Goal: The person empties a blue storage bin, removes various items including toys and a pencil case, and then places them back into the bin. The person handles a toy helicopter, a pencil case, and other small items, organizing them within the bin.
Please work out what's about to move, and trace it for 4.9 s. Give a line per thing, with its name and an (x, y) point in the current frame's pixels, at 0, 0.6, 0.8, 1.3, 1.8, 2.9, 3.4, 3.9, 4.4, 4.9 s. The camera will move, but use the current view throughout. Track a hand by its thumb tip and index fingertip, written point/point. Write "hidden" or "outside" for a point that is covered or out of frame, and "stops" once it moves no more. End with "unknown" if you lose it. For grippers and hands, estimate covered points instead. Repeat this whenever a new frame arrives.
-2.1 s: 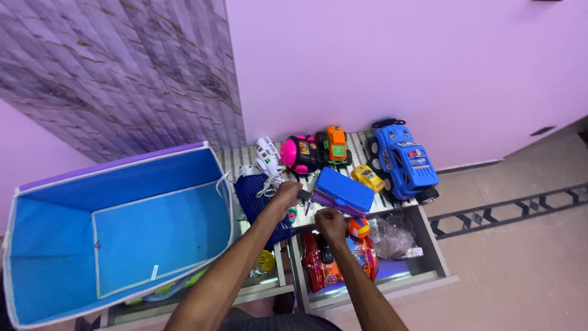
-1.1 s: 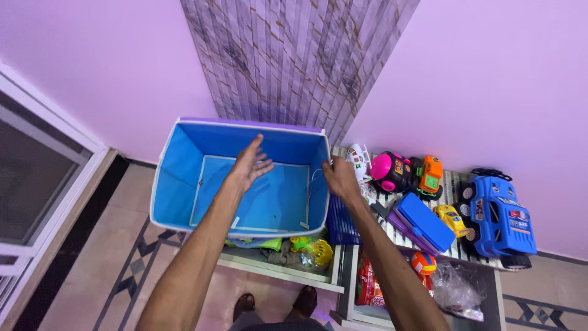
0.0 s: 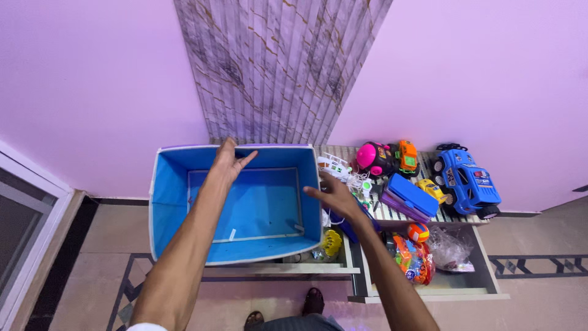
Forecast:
blue and purple fabric storage bin: (237, 202) (233, 183) (266, 167) (270, 239) (252, 241) (255, 233) (290, 218) (297, 206) (288, 210) (291, 207)
blue and white base panel: (246, 204) (244, 219) hidden hidden hidden hidden (200, 269) (200, 269) (200, 269) (211, 266)
left hand: (232, 137)/(234, 139) (212, 146)/(224, 142) (207, 165)/(222, 161) (191, 205)/(197, 202) (158, 213)/(184, 217) (165, 216)/(188, 218) (236, 199)/(243, 196) (229, 193)/(237, 188) (231, 191)/(242, 184) (204, 273)/(179, 283)
right hand: (311, 189)/(318, 174) (334, 200)/(307, 210) (335, 214)/(303, 219) (339, 208)/(313, 206) (313, 177)/(319, 186) (309, 170)/(319, 180) (336, 199)/(331, 196) (371, 173)/(353, 182) (248, 270)/(255, 205) (249, 249)/(256, 192)

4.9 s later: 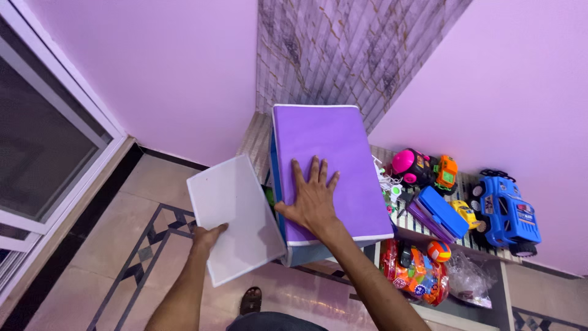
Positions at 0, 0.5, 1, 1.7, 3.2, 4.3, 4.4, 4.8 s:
blue and purple fabric storage bin: (329, 179) (329, 183) (287, 178) (279, 170) (291, 148) (287, 142) (287, 139) (289, 137)
blue and white base panel: (235, 219) (247, 197) (219, 166) (211, 167) (278, 131) (288, 147) (291, 143) (311, 74)
left hand: (227, 223)/(203, 226) (236, 185)/(240, 178) (232, 151)/(211, 143) (238, 148)/(220, 132) (286, 121)/(261, 98) (245, 144)/(247, 126) (254, 142)/(253, 117) (260, 93)/(266, 74)
right hand: (278, 207)/(298, 159) (298, 185)/(305, 179) (320, 172)/(328, 163) (318, 146)/(309, 124) (331, 152)/(327, 143) (325, 170)/(323, 166) (321, 179)/(321, 176) (338, 128)/(340, 115)

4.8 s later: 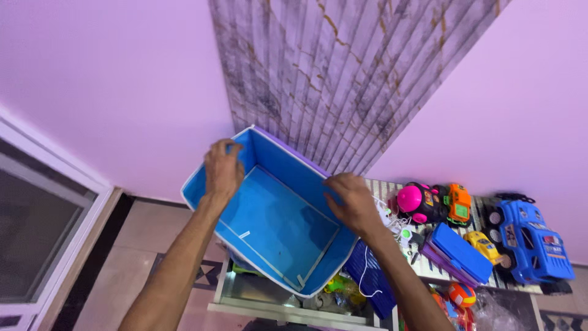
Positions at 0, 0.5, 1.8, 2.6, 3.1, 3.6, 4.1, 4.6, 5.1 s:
blue and purple fabric storage bin: (274, 211) (277, 209) (280, 193) (282, 195) (282, 186) (283, 181) (278, 197) stops
left hand: (238, 164)/(241, 144) (224, 151)/(221, 147) (213, 169)/(211, 149) (221, 173)/(218, 171) (222, 162)/(220, 156) (244, 226)/(255, 195) (234, 245)/(242, 227) (254, 246)/(267, 202) (253, 242)/(269, 201)
right hand: (325, 198)/(326, 183) (351, 198)/(354, 201) (351, 185)/(371, 167) (347, 198)/(348, 203) (350, 184)/(350, 182) (309, 234)/(306, 222) (305, 258)/(307, 245) (314, 253)/(299, 224) (302, 255)/(297, 221)

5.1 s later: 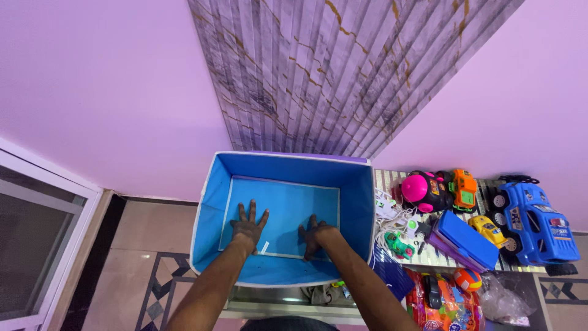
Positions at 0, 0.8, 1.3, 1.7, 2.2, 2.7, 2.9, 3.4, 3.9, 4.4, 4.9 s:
small green toy vehicle: (398, 244) (398, 244) (398, 244) (398, 244) (398, 244) (398, 244) (400, 247) (408, 253) (442, 230) (389, 189) (300, 201)
left hand: (255, 255)/(268, 209) (255, 246)/(261, 245) (279, 237)/(273, 225) (268, 251)/(268, 203) (262, 198)/(250, 172) (366, 203)/(367, 194) (406, 220)/(409, 214) (399, 219)/(403, 214) (401, 217)/(404, 209) (375, 199)/(371, 177) (287, 209)/(283, 193)
right hand: (308, 265)/(299, 227) (303, 260)/(299, 226) (302, 259)/(299, 227) (312, 242)/(315, 225) (334, 200)/(339, 187) (407, 245)/(407, 239) (406, 258)/(413, 243) (415, 262)/(419, 248) (442, 235)/(451, 227) (403, 208)/(404, 183) (312, 217)/(315, 194)

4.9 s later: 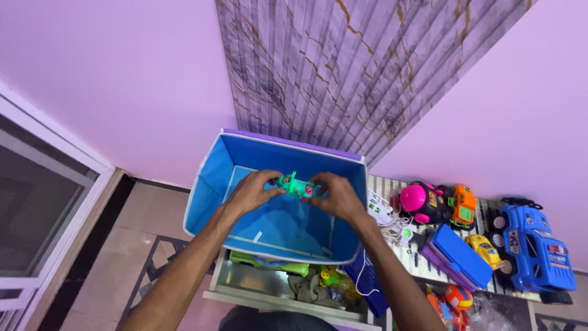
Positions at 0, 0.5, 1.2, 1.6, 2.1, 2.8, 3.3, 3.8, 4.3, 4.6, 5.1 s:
small green toy vehicle: (296, 187) (277, 213) (308, 223) (316, 222) stops
blue pencil case: (461, 255) (461, 255) (461, 255) (461, 255) (456, 258) (471, 234) (315, 171) (247, 190) (244, 188) (242, 188) (258, 188)
purple pencil case: (447, 268) (447, 268) (447, 268) (447, 268) (441, 267) (438, 244) (301, 211) (237, 223) (241, 217) (234, 219) (234, 186)
left hand: (283, 193)/(282, 178) (273, 206)/(282, 202) (306, 212)/(314, 205) (344, 178)/(337, 184) (389, 187)/(381, 183) (396, 188)/(394, 179) (305, 173)/(306, 157) (256, 206)/(226, 174) (257, 202)/(223, 168) (254, 197)/(221, 174) (267, 185)/(253, 185)
right hand: (305, 202)/(312, 182) (299, 215)/(303, 204) (414, 244)/(417, 241) (464, 279)/(479, 301) (464, 270)/(463, 281) (499, 245)/(488, 237) (331, 158)/(323, 156) (249, 180)/(247, 181) (267, 190)/(274, 188) (253, 206)/(257, 207) (273, 181)/(263, 185)

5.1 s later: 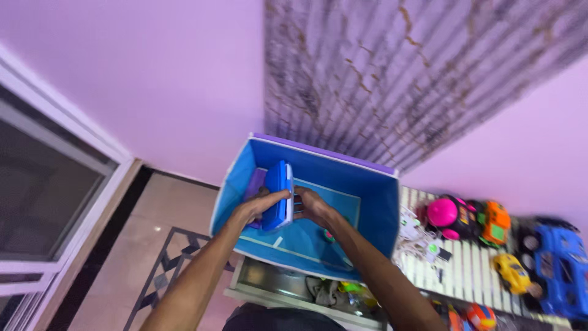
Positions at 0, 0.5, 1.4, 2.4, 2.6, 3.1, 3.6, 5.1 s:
blue pencil case: (278, 195) (338, 201) (334, 202) (326, 196) (324, 194) stops
clear plastic set square and protractor: hidden hidden (351, 210) (349, 191) (350, 196) (350, 196) (348, 197) (357, 175)
blue and metal drawing compass: hidden hidden (325, 197) (325, 197) (325, 197) (325, 197) (325, 197) (342, 183)
left hand: (289, 194)/(272, 191) (338, 208)/(334, 182) (301, 196)/(319, 198) (294, 194)/(315, 190) stops
right hand: (294, 189)/(283, 192) (348, 201)/(336, 201) (375, 206)/(358, 209) (334, 203)/(347, 202) (355, 196)/(359, 202) (362, 196)/(369, 191) (357, 194)/(354, 186) (340, 192)/(344, 188)

